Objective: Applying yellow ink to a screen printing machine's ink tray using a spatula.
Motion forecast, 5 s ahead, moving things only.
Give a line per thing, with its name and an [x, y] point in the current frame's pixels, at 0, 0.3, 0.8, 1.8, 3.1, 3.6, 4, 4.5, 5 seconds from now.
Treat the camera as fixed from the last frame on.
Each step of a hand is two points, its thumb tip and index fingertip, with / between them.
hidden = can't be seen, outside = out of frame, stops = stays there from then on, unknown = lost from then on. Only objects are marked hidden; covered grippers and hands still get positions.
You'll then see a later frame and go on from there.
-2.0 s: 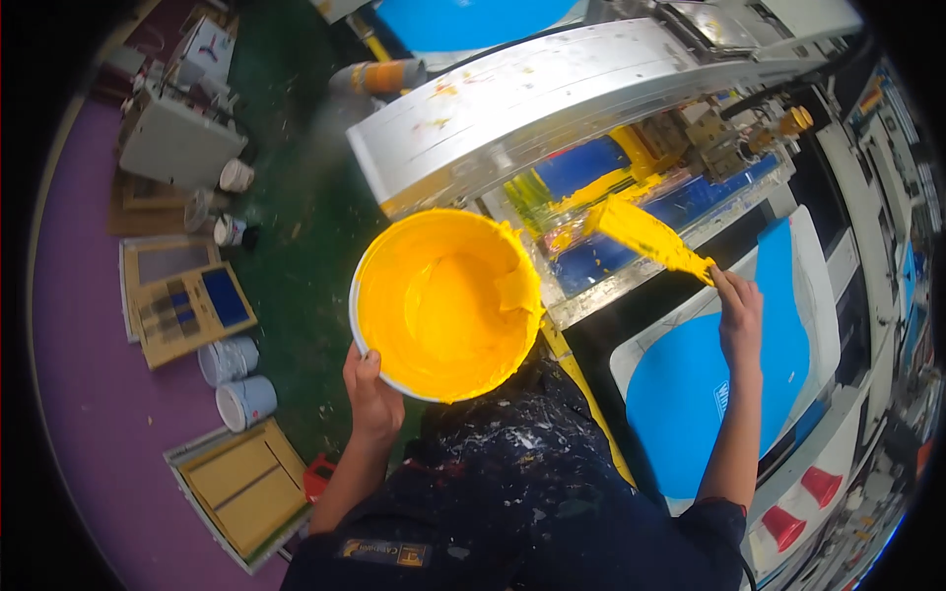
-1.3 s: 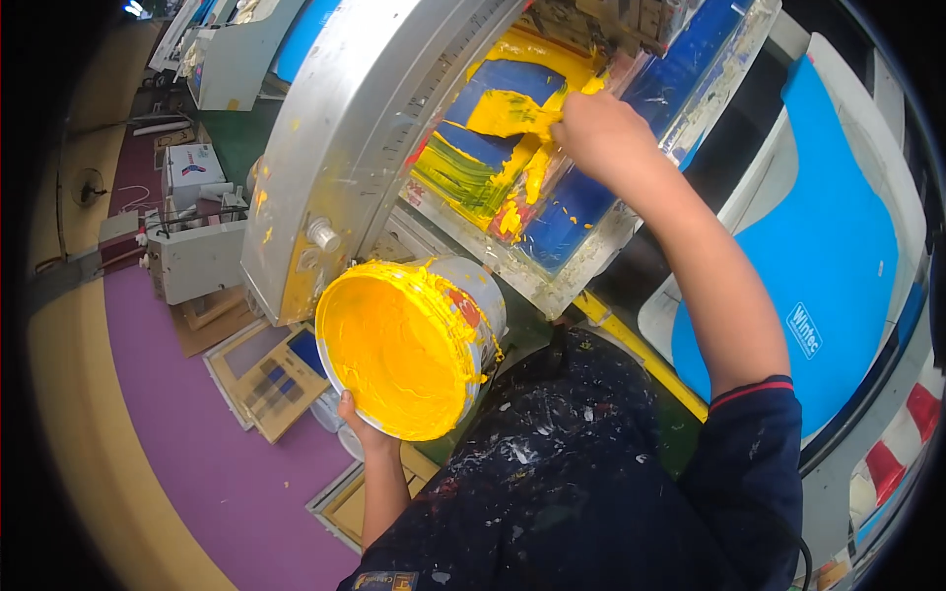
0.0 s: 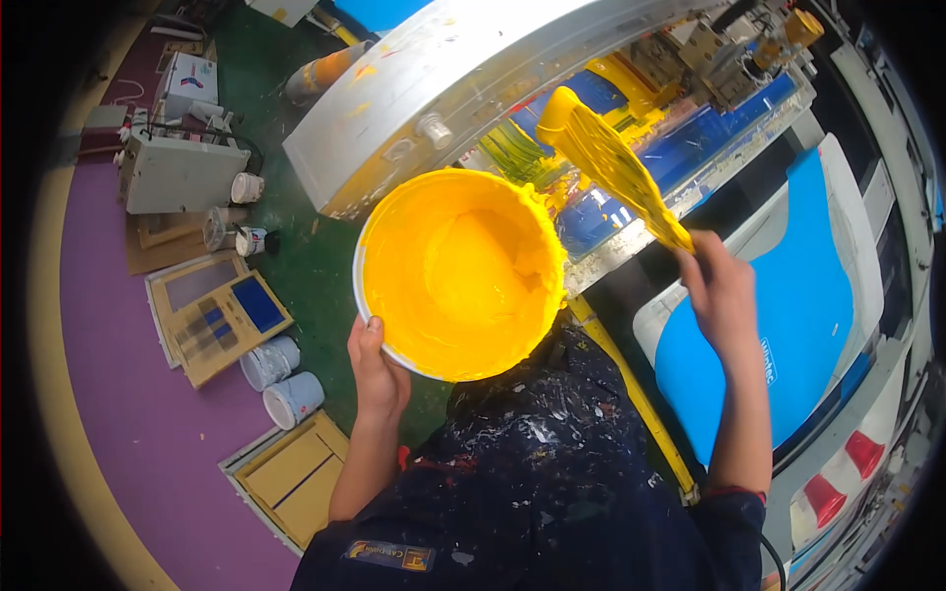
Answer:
white bucket of yellow ink: [460, 275] [468, 266] [454, 278] [432, 279] [444, 275] [424, 281] [424, 283] [444, 273] [454, 269]
ink-covered spatula: [618, 170] [597, 265] [647, 168] [574, 109] [642, 151] [588, 82] [573, 77] [629, 176] [598, 266]
left hand: [367, 317]/[387, 289] [383, 310]/[401, 283] [364, 316]/[385, 287] [350, 309]/[376, 278] [358, 306]/[383, 278] [337, 312]/[365, 272] [337, 314]/[365, 269] [348, 311]/[376, 274] [369, 307]/[390, 268]
right hand: [679, 258]/[685, 246] [720, 312]/[702, 287] [721, 236]/[712, 208] [610, 140]/[615, 142] [704, 207]/[698, 190] [622, 104]/[619, 101] [598, 92]/[604, 96] [704, 255]/[702, 246] [730, 313]/[712, 282]

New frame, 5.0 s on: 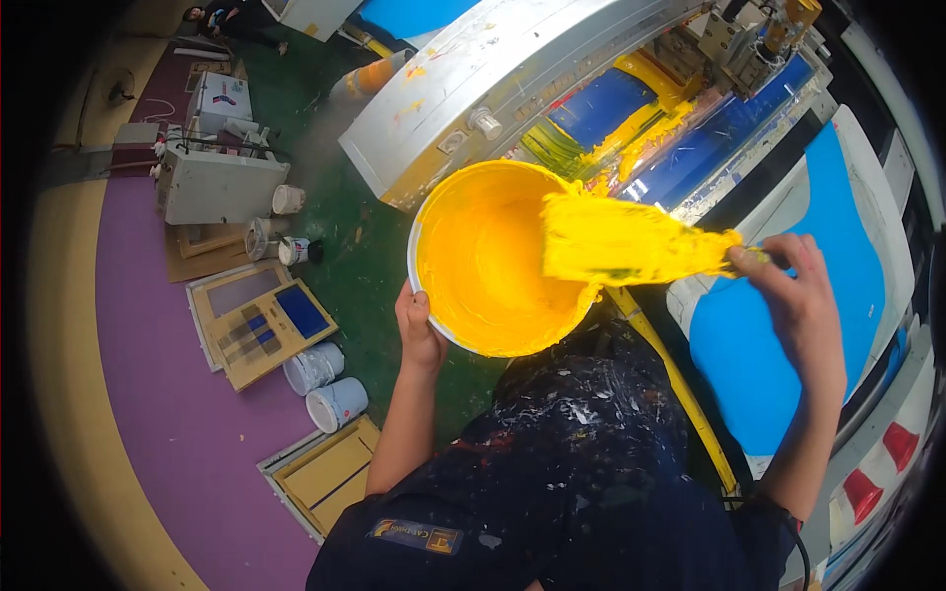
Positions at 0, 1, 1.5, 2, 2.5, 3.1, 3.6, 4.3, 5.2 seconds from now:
white bucket of yellow ink: [503, 259] [493, 267] [498, 272] [482, 279] [486, 269] [499, 261] [511, 258] [491, 264] [496, 265]
ink-covered spatula: [639, 245] [673, 99] [667, 93] [633, 70] [627, 80] [671, 151] [625, 231] [670, 124] [636, 72]
left hand: [423, 294]/[440, 260] [406, 301]/[429, 267] [411, 304]/[432, 267] [397, 302]/[422, 263] [397, 295]/[428, 255] [413, 286]/[434, 262] [434, 281]/[449, 278] [404, 292]/[426, 264] [410, 289]/[432, 256]
right hand: [764, 283]/[744, 252] [723, 109]/[729, 98] [710, 120]/[713, 105] [639, 80]/[657, 82] [653, 100]/[662, 97] [751, 234]/[758, 210] [751, 256]/[725, 237] [726, 170]/[725, 161] [647, 77]/[655, 77]

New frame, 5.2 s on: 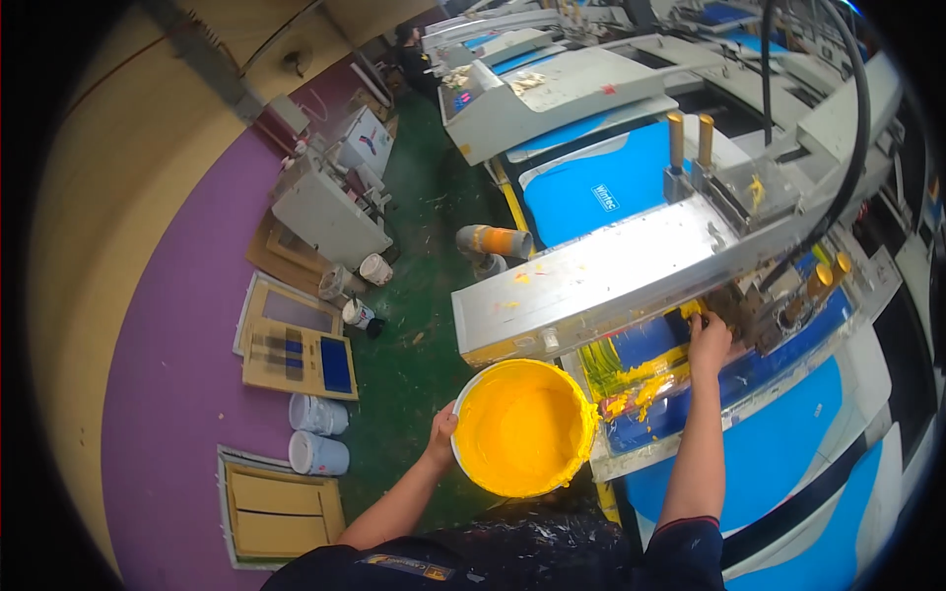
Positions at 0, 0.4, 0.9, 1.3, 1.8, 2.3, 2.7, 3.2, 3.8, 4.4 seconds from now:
white bucket of yellow ink: [522, 427] [540, 423] [542, 421] [544, 423] [537, 422] [525, 426] [531, 428] [541, 423] [538, 422] [532, 424]
ink-covered spatula: [692, 310] [674, 348] [662, 405] [605, 438] [693, 373] [697, 323] [639, 357] [650, 357] [685, 371] [665, 466]
left hand: [453, 414]/[479, 399] [473, 415]/[491, 404] [473, 413]/[492, 398] [483, 412]/[491, 411] [467, 412]/[485, 403] [454, 420]/[478, 406] [461, 421]/[479, 417] [485, 422]/[490, 420] stops
right hand: [698, 317]/[705, 317] [693, 387]/[698, 387] [695, 489]/[703, 473] [683, 489]/[667, 472] [763, 430]/[751, 402] [715, 311]/[719, 316] [645, 330]/[655, 335] [653, 343]/[668, 332] [740, 401]/[749, 399] [697, 538]/[700, 519]

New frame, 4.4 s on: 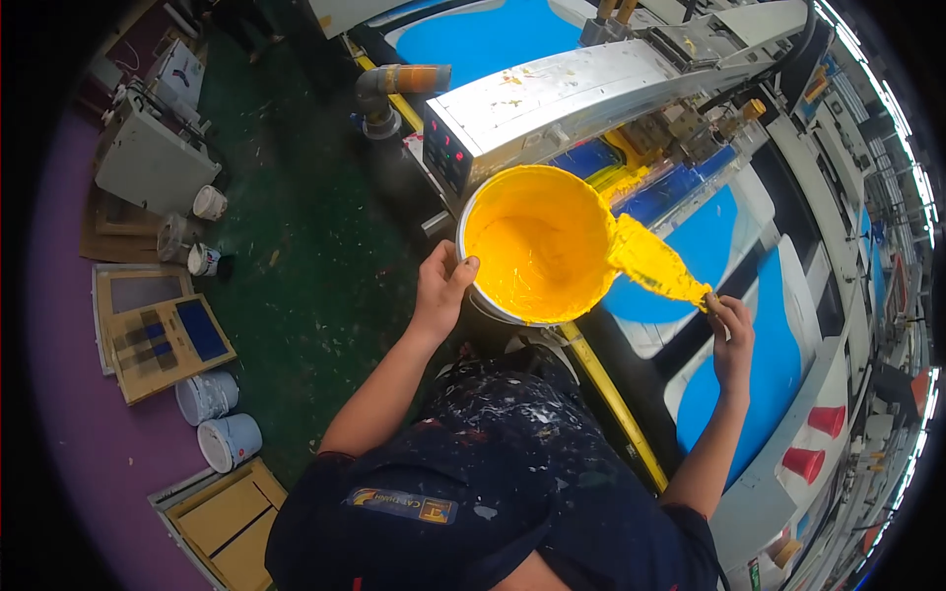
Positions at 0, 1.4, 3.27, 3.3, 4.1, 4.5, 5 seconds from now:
white bucket of yellow ink: [537, 245] [527, 257] [474, 286] [474, 286] [512, 261] [525, 260] [524, 248]
ink-covered spatula: [656, 263] [620, 196] [641, 174] [641, 175] [616, 149] [622, 151] [620, 190]
left hand: [473, 258]/[469, 266] [471, 277]/[466, 282] [410, 292]/[425, 264] [408, 292]/[423, 264] [445, 274]/[444, 269] [458, 280]/[454, 284] [464, 262]/[462, 254]
right hand: [712, 317]/[710, 297] [615, 261]/[609, 254] [675, 204]/[667, 208] [676, 201]/[668, 206] [629, 149]/[624, 150] [642, 164]/[638, 164] [670, 238]/[662, 233]

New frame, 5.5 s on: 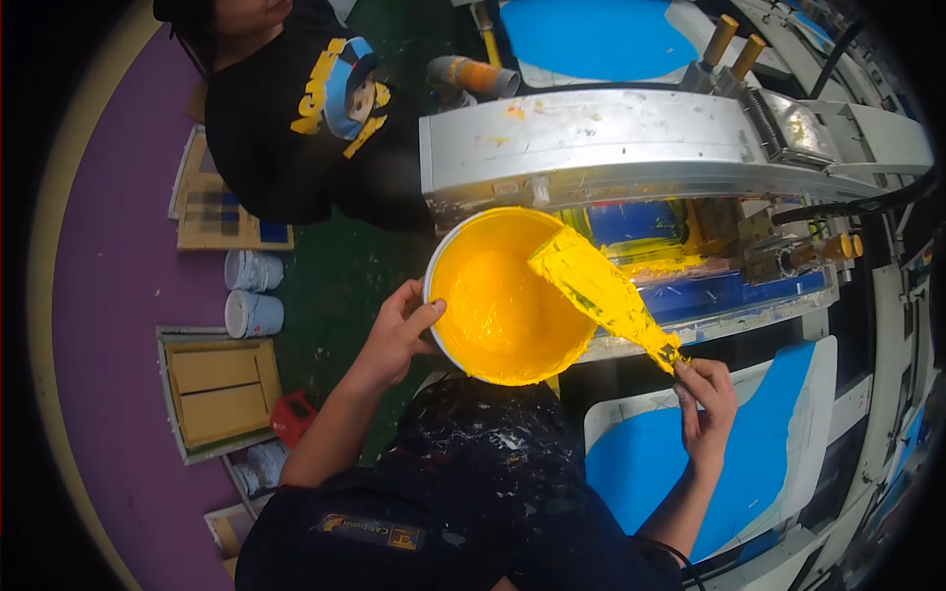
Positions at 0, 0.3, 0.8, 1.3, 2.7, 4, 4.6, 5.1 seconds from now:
white bucket of yellow ink: [511, 295] [497, 298] [480, 302] [484, 310] [477, 300] [482, 294] [477, 311] [341, 374]
ink-covered spatula: [606, 297] [621, 318] [676, 255] [652, 236] [631, 290] [624, 280] [630, 355] [356, 411]
left hand: [439, 300]/[443, 290] [427, 307]/[433, 294] [406, 318]/[415, 301] [403, 326]/[420, 295] [395, 316]/[416, 292] [402, 305]/[425, 307] [420, 334]/[418, 294] [323, 375]/[318, 366]
right hand: [677, 384]/[680, 362] [711, 366]/[698, 344] [735, 296]/[737, 281] [700, 218]/[711, 218] [697, 302]/[702, 315] [721, 331]/[721, 308] [732, 455]/[726, 435] [411, 453]/[382, 435]

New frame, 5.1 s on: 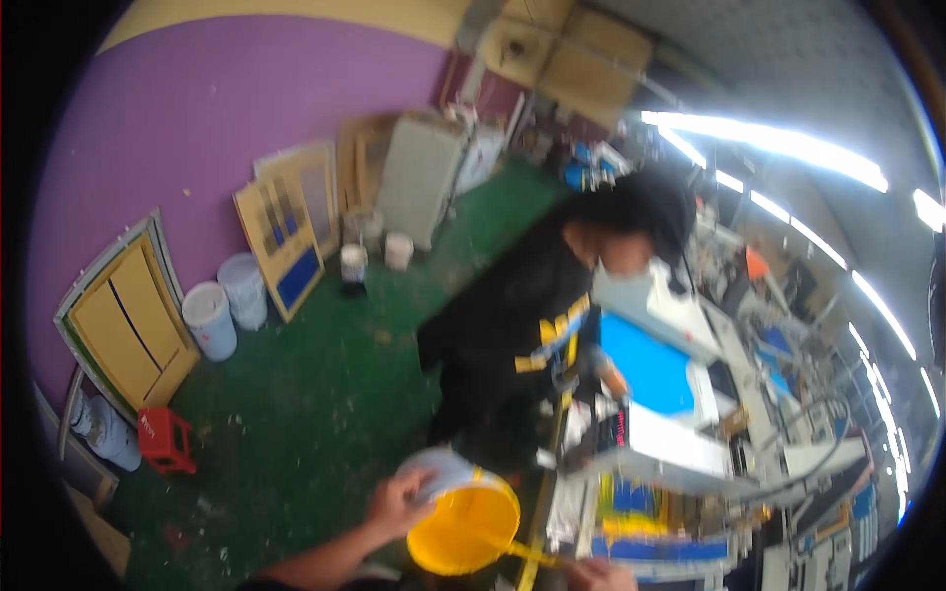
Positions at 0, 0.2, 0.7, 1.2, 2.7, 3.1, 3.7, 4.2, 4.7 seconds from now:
white bucket of yellow ink: [458, 514] [383, 503] [326, 453] [352, 483] [471, 506] [433, 541] [389, 509] [308, 503] [256, 476]
ink-covered spatula: [510, 547] [435, 531] [395, 481] [365, 520] [491, 497] [484, 560] [393, 529] [303, 515] [253, 467]
left hand: [432, 506]/[422, 494] [362, 495]/[344, 491] [302, 441]/[294, 429] [332, 473]/[316, 474] [431, 520]/[414, 526] [397, 552]/[384, 563] [363, 507]/[342, 511] [281, 496]/[262, 495] [222, 475]/[214, 479]
right hand: [571, 578]/[563, 562] [492, 561]/[476, 541] [432, 531]/[424, 499] [399, 555]/[396, 544] [541, 533]/[519, 514] [546, 554]/[524, 549] [433, 555]/[415, 535] [334, 543]/[326, 531] [294, 479]/[288, 472]

